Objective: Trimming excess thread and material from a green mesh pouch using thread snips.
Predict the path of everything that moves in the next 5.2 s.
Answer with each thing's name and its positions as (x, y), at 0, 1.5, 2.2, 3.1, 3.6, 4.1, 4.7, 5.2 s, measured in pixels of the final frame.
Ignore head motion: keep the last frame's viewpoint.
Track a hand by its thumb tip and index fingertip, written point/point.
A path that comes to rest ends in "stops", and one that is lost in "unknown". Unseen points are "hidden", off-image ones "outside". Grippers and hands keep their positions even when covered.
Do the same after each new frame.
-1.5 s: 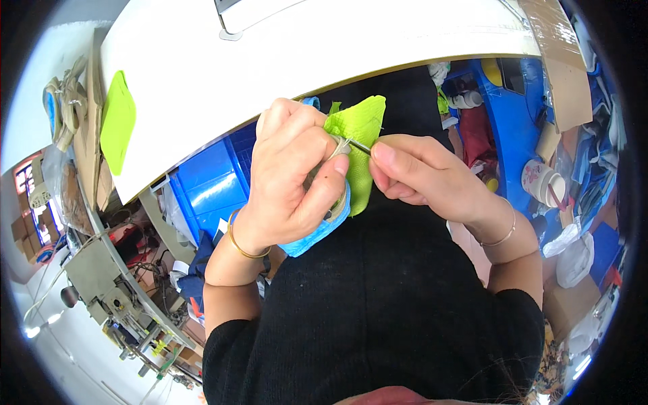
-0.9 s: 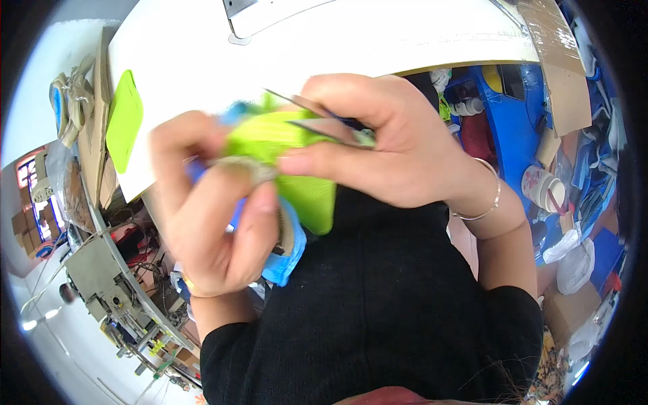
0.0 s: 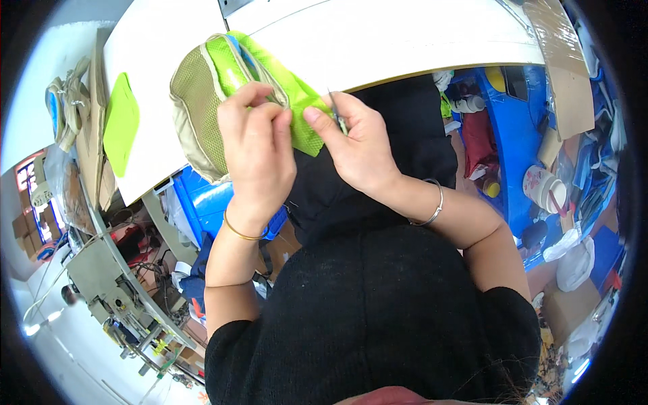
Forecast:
green and khaki mesh pouch: (243, 89) (265, 82) (276, 88) (286, 76) (286, 82) (293, 90) (294, 80) (302, 78)
thread snips: (337, 114) (333, 102) (356, 108) (349, 124) (357, 117) (365, 111) (362, 126) (360, 139)
left hand: (285, 113)/(279, 112) (317, 117)/(311, 117) (298, 122)/(290, 123) (321, 105)/(312, 110) (336, 118)/(326, 120) (303, 123)/(295, 125) (322, 113)/(316, 112) (327, 101)/(322, 100)
right hand: (307, 112)/(306, 114) (344, 84)/(336, 129) (330, 117)/(345, 118) (354, 99)/(340, 146) (341, 95)/(343, 142) (340, 121)/(354, 120) (372, 143)/(380, 126) (362, 114)/(346, 162)

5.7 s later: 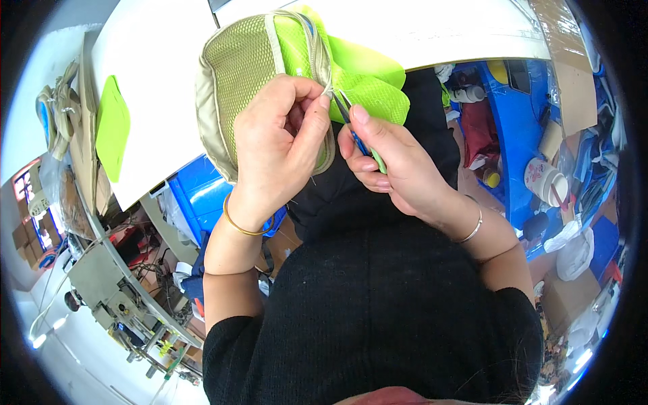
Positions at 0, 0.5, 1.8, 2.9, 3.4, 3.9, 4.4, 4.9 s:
green and khaki mesh pouch: (296, 73) (297, 75) (289, 77) (304, 79) (309, 80) (304, 85) (306, 82) (310, 85)
thread snips: (356, 133) (347, 116) (364, 96) (355, 121) (361, 121) (367, 121) (392, 144) (360, 131)
left hand: (323, 99)/(318, 99) (327, 108)/(322, 106) (319, 115)/(313, 113) (322, 113)/(314, 115) (332, 135)/(330, 129) (306, 126)/(306, 125) (305, 108)/(300, 110) (315, 109)/(307, 111)
right hand: (357, 108)/(344, 154) (344, 108)/(348, 143) (341, 101)/(365, 102) (360, 91)/(341, 146) (394, 79)/(379, 106) (338, 127)/(337, 112) (392, 156)/(370, 157) (366, 105)/(348, 157)

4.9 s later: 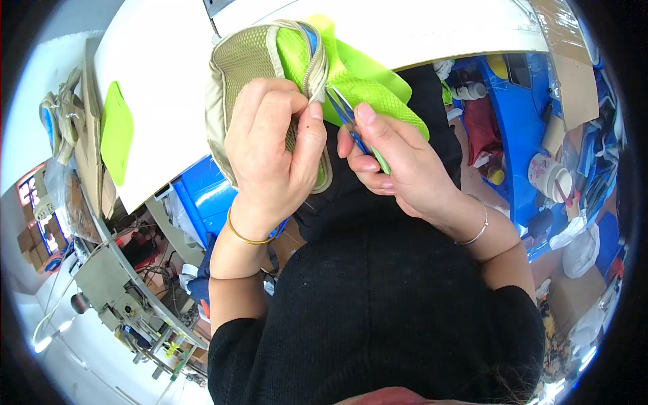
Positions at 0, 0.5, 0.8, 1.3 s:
thread snips: (356, 130) (353, 123) (352, 121) (384, 94)
left hand: (311, 110)/(303, 111) (309, 105)/(301, 109) (312, 106)/(305, 112) (319, 131)/(314, 130)
right hand: (361, 104)/(346, 156) (357, 101)/(339, 149) (354, 98)/(338, 145) (340, 105)/(358, 87)

